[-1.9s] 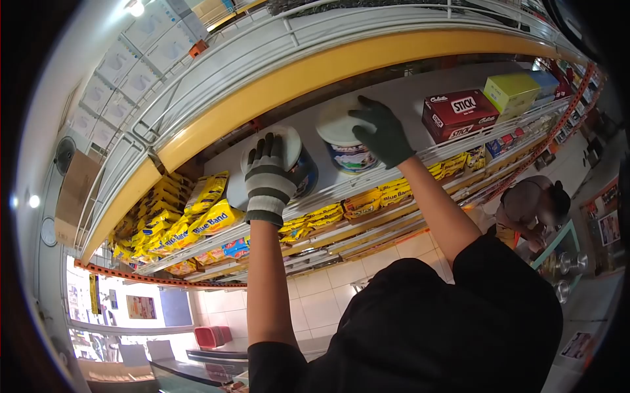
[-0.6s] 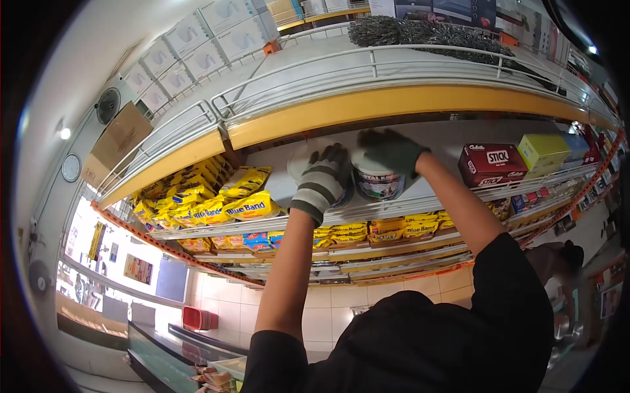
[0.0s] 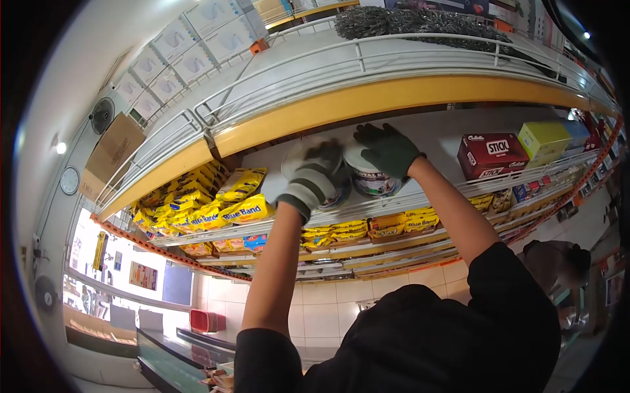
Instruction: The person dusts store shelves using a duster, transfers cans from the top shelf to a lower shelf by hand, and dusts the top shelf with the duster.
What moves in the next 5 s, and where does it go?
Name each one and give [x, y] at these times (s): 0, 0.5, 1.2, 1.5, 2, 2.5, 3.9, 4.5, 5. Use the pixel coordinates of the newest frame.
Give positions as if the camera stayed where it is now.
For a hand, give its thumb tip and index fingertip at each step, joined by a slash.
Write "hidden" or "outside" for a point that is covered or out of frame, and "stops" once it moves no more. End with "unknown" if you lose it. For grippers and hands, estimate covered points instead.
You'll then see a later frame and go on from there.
left hand: [347, 163]/[336, 152] [336, 157]/[307, 126] [330, 171]/[288, 140] [333, 183]/[305, 150] [335, 182]/[319, 156] [334, 183]/[321, 150] [333, 184]/[317, 158] [335, 186]/[318, 161] [334, 182]/[312, 143]
right hand: [366, 154]/[357, 135] [352, 155]/[348, 127] [373, 170]/[369, 141] [366, 171]/[363, 138] [361, 181]/[362, 160] [366, 174]/[355, 140] [366, 163]/[366, 143] [379, 174]/[377, 151] [378, 158]/[390, 132]

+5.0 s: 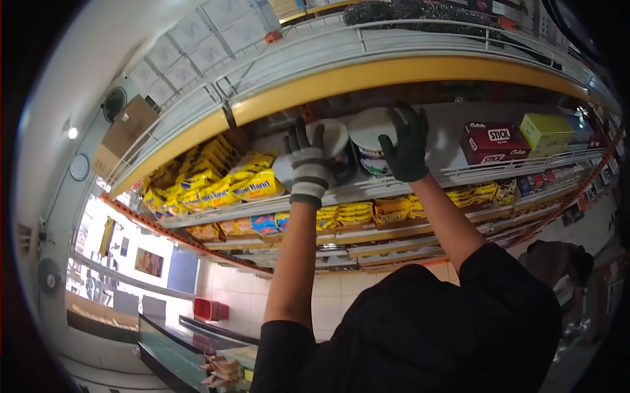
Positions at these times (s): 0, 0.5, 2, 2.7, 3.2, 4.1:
black and grey fluffy duster: [423, 16] hidden outside [448, 4] [227, 68] [186, 101]
left hand: [340, 160]/[321, 122] [339, 165]/[328, 123] [354, 295]/[340, 278] [327, 297]/[309, 284] [347, 279]/[330, 261] [348, 303]/[331, 286]
right hand: [381, 135]/[391, 110] [376, 137]/[378, 120] outside [473, 17]/[473, 14] [284, 47]/[282, 47] [226, 77]/[229, 74]

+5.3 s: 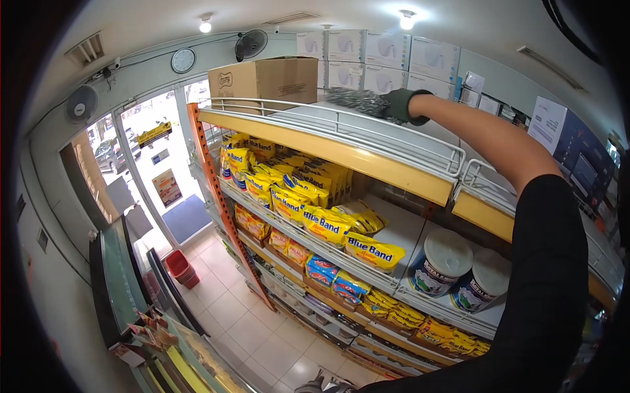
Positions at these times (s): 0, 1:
black and grey fluffy duster: [364, 103] [538, 169]
left hand: [337, 386]/[319, 373] [344, 379]/[332, 361]
right hand: [391, 118]/[388, 111] [556, 186]/[559, 184]

